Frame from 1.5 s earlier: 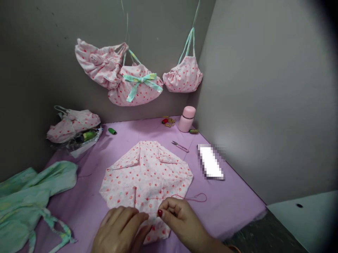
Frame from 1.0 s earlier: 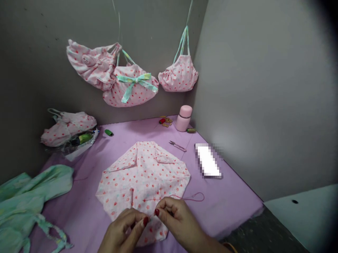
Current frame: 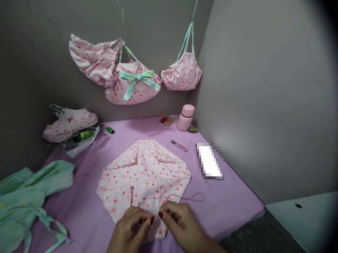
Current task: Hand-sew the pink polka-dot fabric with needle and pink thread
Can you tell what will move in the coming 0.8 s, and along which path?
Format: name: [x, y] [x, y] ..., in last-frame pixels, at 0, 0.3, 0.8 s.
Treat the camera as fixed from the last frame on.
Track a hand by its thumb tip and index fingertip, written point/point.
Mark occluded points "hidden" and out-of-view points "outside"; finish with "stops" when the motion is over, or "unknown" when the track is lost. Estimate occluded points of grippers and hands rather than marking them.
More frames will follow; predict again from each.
left hand: [152, 220]/[153, 224] [151, 219]/[150, 229] [148, 218]/[147, 220]
right hand: [161, 213]/[161, 224] [160, 208]/[163, 218] [157, 217]/[154, 222]

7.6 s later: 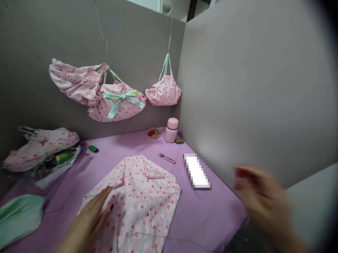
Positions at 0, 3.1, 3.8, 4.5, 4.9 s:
pink polka-dot fabric: [136, 204] [133, 207] [128, 204] [132, 199] [128, 205]
needle with pink thread: [233, 170] hidden [129, 212] [119, 216] [165, 209]
left hand: [108, 209]/[111, 192] [99, 227]/[105, 211] [113, 213]/[116, 209] [97, 216]/[100, 211] unknown

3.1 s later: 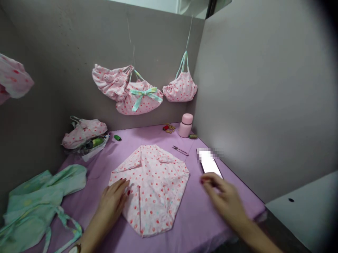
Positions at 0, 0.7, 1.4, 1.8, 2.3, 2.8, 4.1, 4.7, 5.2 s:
pink polka-dot fabric: [151, 184] [148, 181] [150, 179] [147, 181] [149, 182] [149, 182] [149, 175] [150, 174] [150, 180]
needle with pink thread: hidden [148, 188] [139, 190] [178, 190] [185, 193] stops
left hand: [127, 191]/[130, 183] [137, 184]/[138, 183] [125, 185]/[126, 183] unknown

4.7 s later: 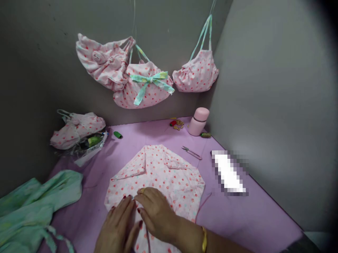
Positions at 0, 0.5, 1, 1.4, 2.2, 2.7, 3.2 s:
pink polka-dot fabric: [157, 186] [157, 195] [157, 200] [157, 198] stops
left hand: [136, 222]/[134, 204] [140, 241]/[132, 203] outside/[140, 210] outside/[148, 222] unknown
right hand: [141, 209]/[134, 199] [135, 241]/[131, 204] outside/[146, 245] outside/[154, 238] outside/[155, 240] outside outside

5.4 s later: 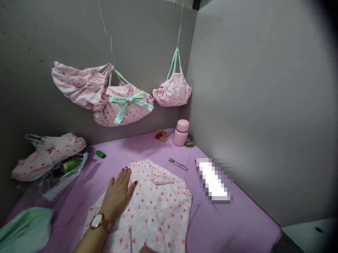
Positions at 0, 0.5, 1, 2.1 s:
pink polka-dot fabric: [145, 209] [147, 214] [145, 217] [144, 229]
left hand: [133, 182]/[131, 171] [155, 185]/[153, 170] [128, 230]/[134, 204] [122, 252]/[122, 225]

